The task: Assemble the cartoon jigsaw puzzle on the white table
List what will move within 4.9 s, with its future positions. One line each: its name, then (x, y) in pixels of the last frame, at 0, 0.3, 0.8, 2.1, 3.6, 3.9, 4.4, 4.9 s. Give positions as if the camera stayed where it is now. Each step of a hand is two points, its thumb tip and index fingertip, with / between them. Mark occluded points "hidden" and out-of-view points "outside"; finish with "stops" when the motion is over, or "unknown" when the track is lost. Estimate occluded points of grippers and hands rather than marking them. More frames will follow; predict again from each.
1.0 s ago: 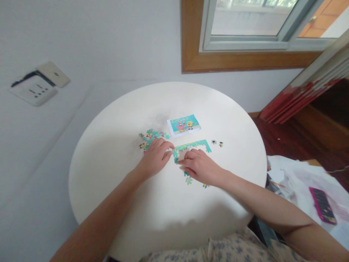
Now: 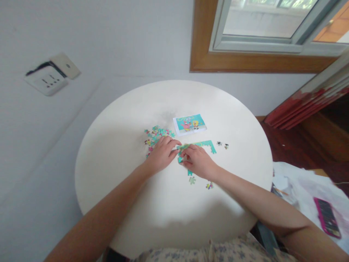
teal puzzle piece: (190, 173) (190, 173) (190, 173) (190, 173) (189, 172) (190, 170) (185, 169) (184, 162)
right hand: (182, 164)/(181, 158) (182, 161)/(181, 156) (183, 165)/(180, 158) (194, 162)/(188, 162) (194, 171)/(188, 171) (194, 170)/(191, 168) (190, 168)/(186, 169) (189, 164)/(185, 164)

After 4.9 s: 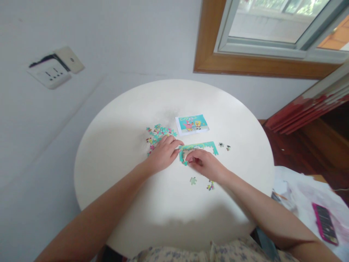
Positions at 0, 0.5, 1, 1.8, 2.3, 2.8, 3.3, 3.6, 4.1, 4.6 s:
teal puzzle piece: (203, 170) (203, 170) (203, 170) (203, 170) (203, 170) (204, 169) (211, 169) (220, 154) stops
right hand: (191, 164)/(187, 164) (187, 163)/(179, 163) (187, 176)/(182, 166) (213, 148)/(201, 146) (220, 169)/(213, 168) (205, 174)/(201, 167) (213, 170)/(210, 168) (223, 157)/(219, 153) (226, 156)/(220, 152) (224, 159)/(218, 158)

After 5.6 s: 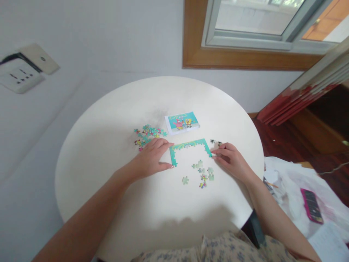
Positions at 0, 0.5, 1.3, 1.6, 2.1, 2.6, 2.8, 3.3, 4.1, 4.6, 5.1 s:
pale green puzzle piece: (211, 178) (211, 178) (211, 178) (211, 178) hidden hidden hidden hidden (212, 177) (213, 175) (214, 160)
left hand: (172, 164)/(173, 147) (171, 163)/(173, 147) (172, 162)/(174, 147) (171, 160)/(173, 147) (169, 158)/(173, 147) stops
right hand: (215, 157)/(211, 153) (214, 157)/(210, 153) (227, 163)/(220, 161) (224, 164)/(217, 164) (206, 183)/(202, 177) (187, 183)/(188, 178) (189, 181)/(188, 176) (217, 161)/(209, 158) (215, 179)/(210, 175) (217, 177)/(216, 177) (217, 160)/(216, 158)

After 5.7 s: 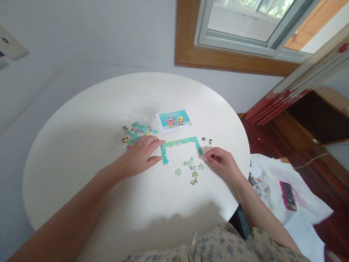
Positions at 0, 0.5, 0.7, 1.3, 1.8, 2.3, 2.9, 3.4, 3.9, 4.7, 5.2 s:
pale green puzzle piece: (191, 160) (191, 160) (191, 160) (191, 160) (191, 160) (191, 160) (191, 160) (191, 160) (192, 159) (192, 161) (168, 166)
right hand: (206, 157)/(204, 158) (204, 156)/(201, 154) (201, 157)/(200, 154) (206, 162)/(205, 155) (204, 160)/(204, 155) (207, 159)/(205, 155) (209, 163)/(203, 160) (203, 164)/(196, 161) (194, 164)/(193, 157) (195, 162)/(195, 160) (170, 169)/(168, 166)

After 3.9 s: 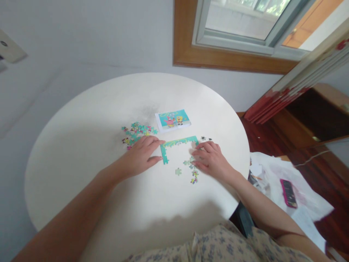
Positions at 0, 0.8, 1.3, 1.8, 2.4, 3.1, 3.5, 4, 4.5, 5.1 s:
pale green puzzle piece: (178, 171) (178, 171) (178, 171) (178, 171) (178, 171) (178, 171) (178, 171) (179, 172) (186, 176) (186, 176)
pale green puzzle piece: (192, 159) (192, 160) (168, 166) (167, 166) stops
pale green puzzle piece: (186, 162) (186, 162) (186, 162) (186, 162) (186, 162) (186, 162) (186, 162) (186, 162) (186, 167) (181, 169)
left hand: (161, 156)/(164, 144) (161, 156)/(164, 145) (161, 157)/(165, 145) (160, 157)/(164, 144) (162, 157)/(165, 144) (163, 157)/(165, 145) (163, 161)/(166, 147) (164, 165)/(166, 146) stops
right hand: (194, 163)/(193, 156) (195, 161)/(195, 160) (170, 169)/(168, 166) (168, 170)/(166, 165) (172, 179)/(168, 170) (193, 146)/(186, 143) (204, 157)/(198, 155) (188, 182)/(179, 173) (197, 177)/(188, 172) (192, 175)/(184, 170)

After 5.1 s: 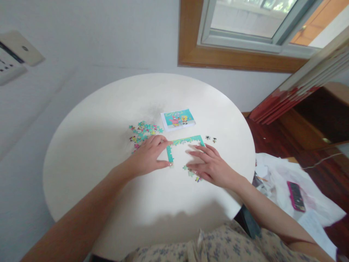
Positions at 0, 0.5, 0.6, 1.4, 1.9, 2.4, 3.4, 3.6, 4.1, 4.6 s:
pale green puzzle piece: (186, 167) (180, 174) (181, 172) (182, 167) (183, 162) (187, 162) (187, 163) stops
right hand: (196, 173)/(188, 169) (186, 177)/(183, 174) (186, 174)/(183, 173) (187, 167)/(185, 167) (187, 164)/(180, 162) (190, 165)/(185, 162) (198, 162)/(191, 162) (191, 165)/(187, 163) (216, 160)/(209, 160) (211, 166)/(204, 163)

